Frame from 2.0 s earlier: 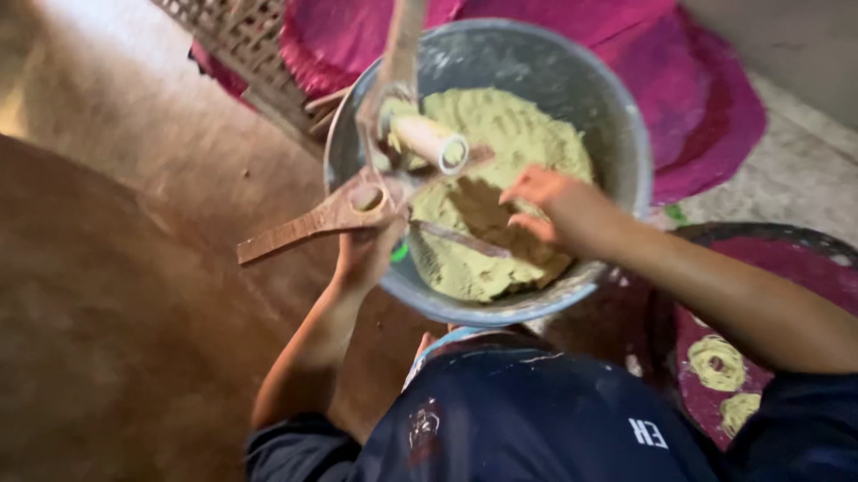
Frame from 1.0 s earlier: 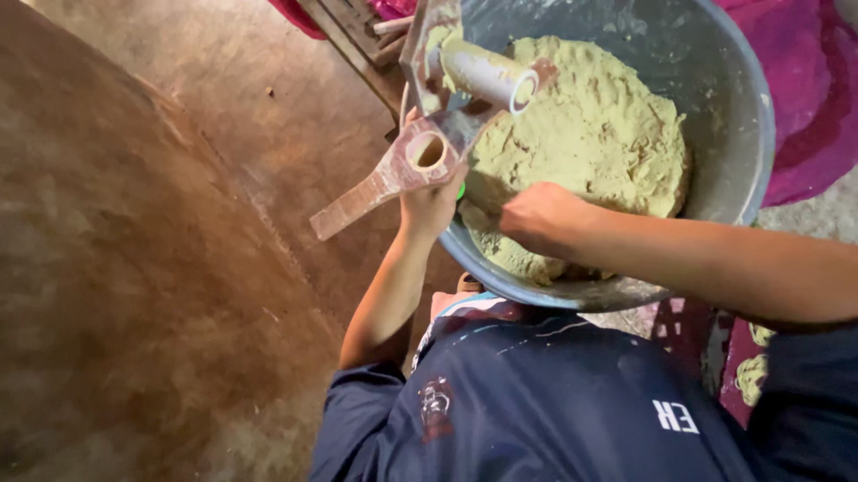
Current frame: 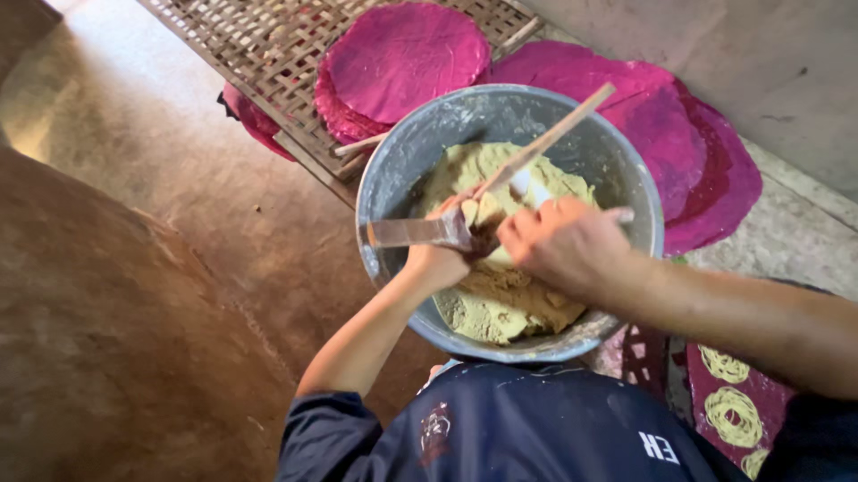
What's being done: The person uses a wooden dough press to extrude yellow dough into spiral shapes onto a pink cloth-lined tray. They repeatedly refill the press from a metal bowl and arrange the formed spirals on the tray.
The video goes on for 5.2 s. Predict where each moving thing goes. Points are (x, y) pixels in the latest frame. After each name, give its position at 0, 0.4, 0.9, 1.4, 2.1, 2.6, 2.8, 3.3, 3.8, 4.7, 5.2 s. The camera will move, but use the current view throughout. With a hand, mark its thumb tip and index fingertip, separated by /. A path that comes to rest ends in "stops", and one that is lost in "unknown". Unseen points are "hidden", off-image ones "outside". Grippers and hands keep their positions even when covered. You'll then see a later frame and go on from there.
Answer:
wooden dough press: (476, 214) (459, 193) (447, 181) (486, 224) (460, 215) (414, 157) (400, 155) (675, 327) (744, 393) (817, 457) (794, 403)
narrow dough spatula: (550, 225) (527, 189) (525, 227) (574, 228) (518, 230) (490, 252) (483, 295) (440, 262) stops
round black tray lined with pink cloth: (751, 395) (751, 395) (751, 395) (751, 395) (751, 395) (751, 395) (751, 395) (751, 395) (751, 395) (699, 369) (743, 376)
left hand: (498, 243)/(487, 194) (466, 205)/(457, 175) (479, 205)/(411, 151) (503, 243)/(487, 201) (463, 237)/(458, 197) (433, 187)/(380, 138) (427, 199)/(423, 163) (626, 351)/(620, 312) (699, 429)/(747, 403) (640, 286)/(633, 273) (658, 315)/(652, 279)
right hand: (538, 234)/(537, 224) (563, 219)/(530, 177) (542, 245)/(529, 210) (539, 253)/(529, 240) (552, 253)/(535, 236) (531, 277)/(511, 249) (534, 295)/(507, 252) (789, 357)/(840, 261) outside outside outside/(755, 450)

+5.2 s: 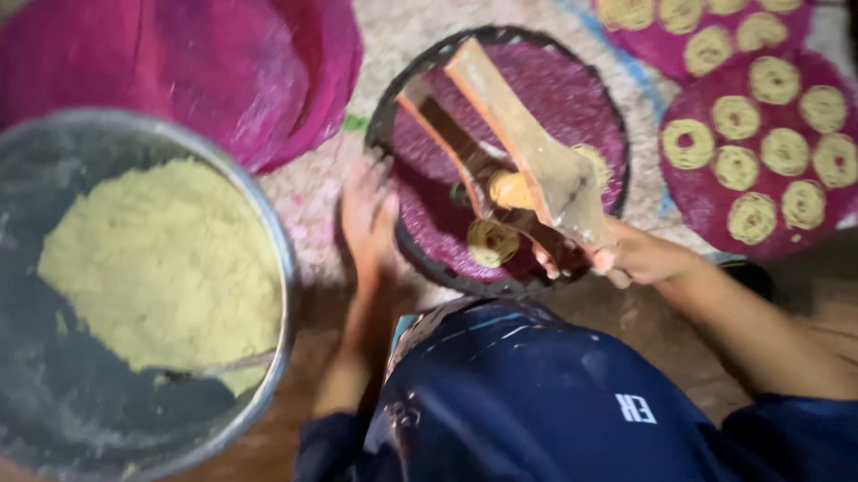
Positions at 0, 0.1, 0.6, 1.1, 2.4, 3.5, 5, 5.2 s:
wooden dough press: (523, 181) (488, 210) (494, 233) (487, 183) (451, 175) (483, 126) (430, 106) (412, 115)
round black tray lined with pink cloth: (499, 161) (485, 154) (485, 154) (485, 154) (485, 154) (467, 157) (475, 167) (475, 167)
left hand: (393, 204)/(365, 169) (327, 156)/(387, 131) (278, 239)/(316, 129) (348, 160)/(353, 120) (294, 122)/(321, 100) (395, 216)/(389, 190) (294, 70)/(315, 61) (274, 62)/(293, 55)
right hand: (603, 258)/(538, 237) (572, 245)/(515, 264) (629, 244)/(637, 285) (585, 185)/(568, 220) (524, 187)/(527, 235) (542, 151)/(522, 185) (484, 115)/(508, 151) (462, 125)/(488, 166)

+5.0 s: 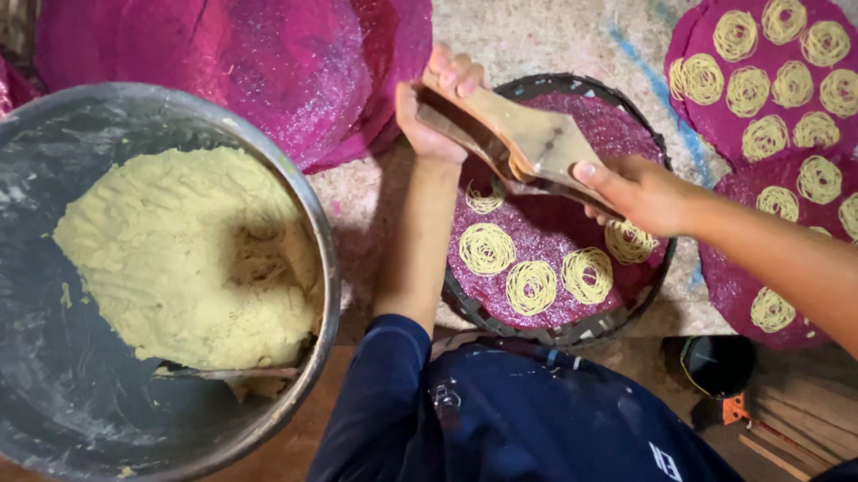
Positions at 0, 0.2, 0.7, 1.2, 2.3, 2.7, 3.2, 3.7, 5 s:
wooden dough press: (534, 147) (514, 152) (515, 147) (550, 129) (764, 234) (710, 255) (695, 256) (573, 262) (507, 138)
left hand: (409, 80)/(434, 76) (391, 67)/(414, 66) (392, 65)/(418, 65) (453, 93)/(468, 89) (265, 305)/(233, 277) (652, 406)/(721, 377) (692, 421)/(707, 442) (542, 238)/(545, 221) (357, 55)/(405, 77)
right hand: (583, 168)/(589, 204) (560, 173)/(567, 216) (564, 166)/(569, 211) (607, 157)/(593, 186) (724, 308)/(703, 341) (687, 343)/(680, 384) (694, 301)/(649, 382) (656, 366)/(634, 342) (559, 153)/(569, 188)

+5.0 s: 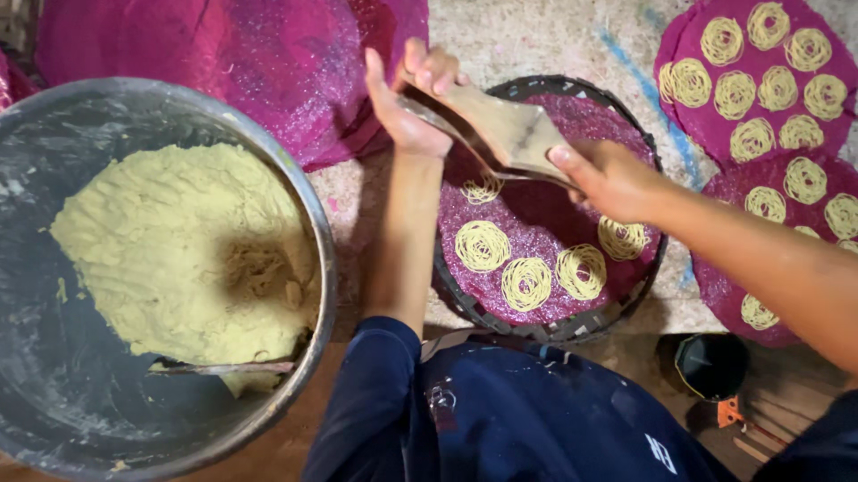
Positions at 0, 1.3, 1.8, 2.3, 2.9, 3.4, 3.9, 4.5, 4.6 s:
wooden dough press: (507, 137) (518, 120) (561, 162) (567, 183) (589, 158) (605, 152) (598, 137) (680, 143) (691, 143)
left hand: (365, 58)/(410, 79) (447, 119)/(475, 127) (450, 108)/(483, 92) (463, 99)/(492, 126) (477, 79)/(511, 105) (499, 69)/(528, 89) (534, 167)/(545, 149) (622, 331)/(634, 287) (632, 372)/(638, 323)
right hand: (557, 152)/(567, 187) (564, 140)/(566, 164) (619, 176)/(613, 225) (618, 190)/(622, 229) (638, 170)/(639, 203) (655, 166)/(650, 188) (644, 160)/(639, 176) (747, 211)/(713, 226) (760, 220)/(713, 229)

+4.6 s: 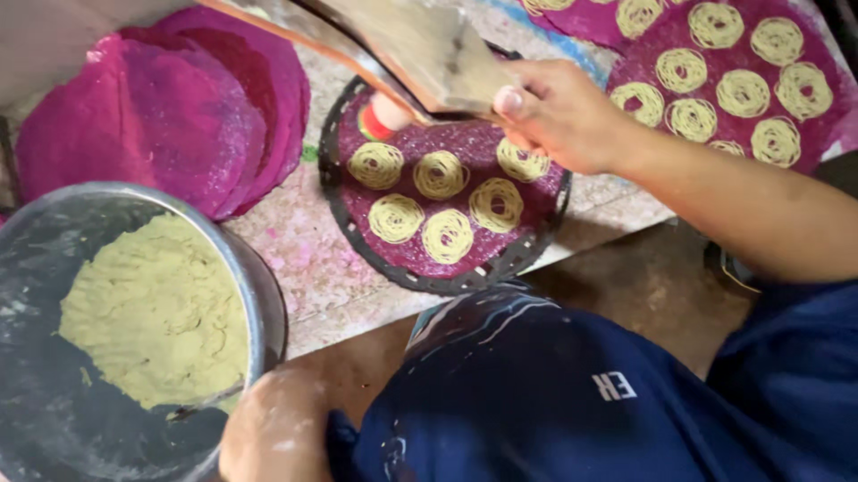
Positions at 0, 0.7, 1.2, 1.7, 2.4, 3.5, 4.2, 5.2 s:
wooden dough press: (422, 60) (440, 431) outside outside outside (122, 439) (47, 461) (176, 368)
narrow dough spatula: (208, 402) (208, 402) (205, 408) (203, 413) (229, 350) (174, 349) (171, 385) (191, 400)
left hand: (364, 264)/(313, 216) (427, 403)/(441, 371) outside outside outside (167, 421)/(94, 423) (81, 436)/outside (254, 401)/(231, 353)
right hand: (504, 102)/(507, 128) (457, 412)/(392, 367) (276, 406)/(230, 400) (228, 407)/(195, 406) (248, 346)/(224, 361) (166, 355)/(154, 358) (165, 417)/(106, 431) (72, 386)/(25, 292)

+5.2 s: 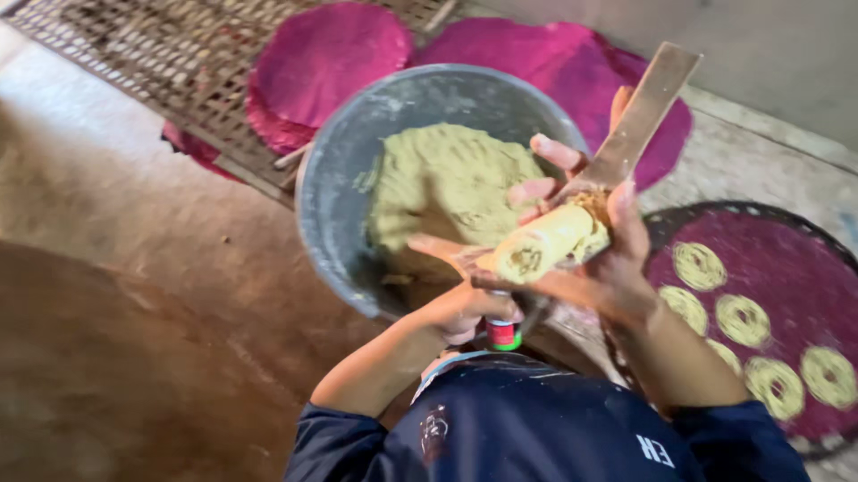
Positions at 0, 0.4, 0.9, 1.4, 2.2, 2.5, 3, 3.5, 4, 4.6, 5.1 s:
wooden dough press: (550, 241) (627, 318) (723, 413) (705, 380) (793, 349) (755, 336) (728, 324) (744, 315) (757, 308) (744, 311) (768, 328)
round black tray lined with pink cloth: (744, 328) (744, 328) (744, 328) (744, 328) (656, 307) (666, 286) stops
left hand: (507, 310)/(521, 265) (618, 361)/(622, 321) (703, 452)/(722, 432) (649, 356)/(636, 305) (652, 208)/(639, 195) (688, 217)/(753, 212) (649, 220)/(673, 228) (669, 209)/(686, 218) (683, 201)/(700, 211) (655, 307)/(671, 293) (643, 207)/(665, 194)
right hand: (635, 198)/(600, 122) (724, 355)/(737, 300) (759, 452)/(796, 401) outside/(730, 423) (846, 418)/(755, 383) (797, 400)/(731, 417) (766, 370)/(742, 422) (789, 366)/(775, 421) (801, 355)/(787, 406) (783, 357)/(765, 378) (824, 366)/(776, 411)

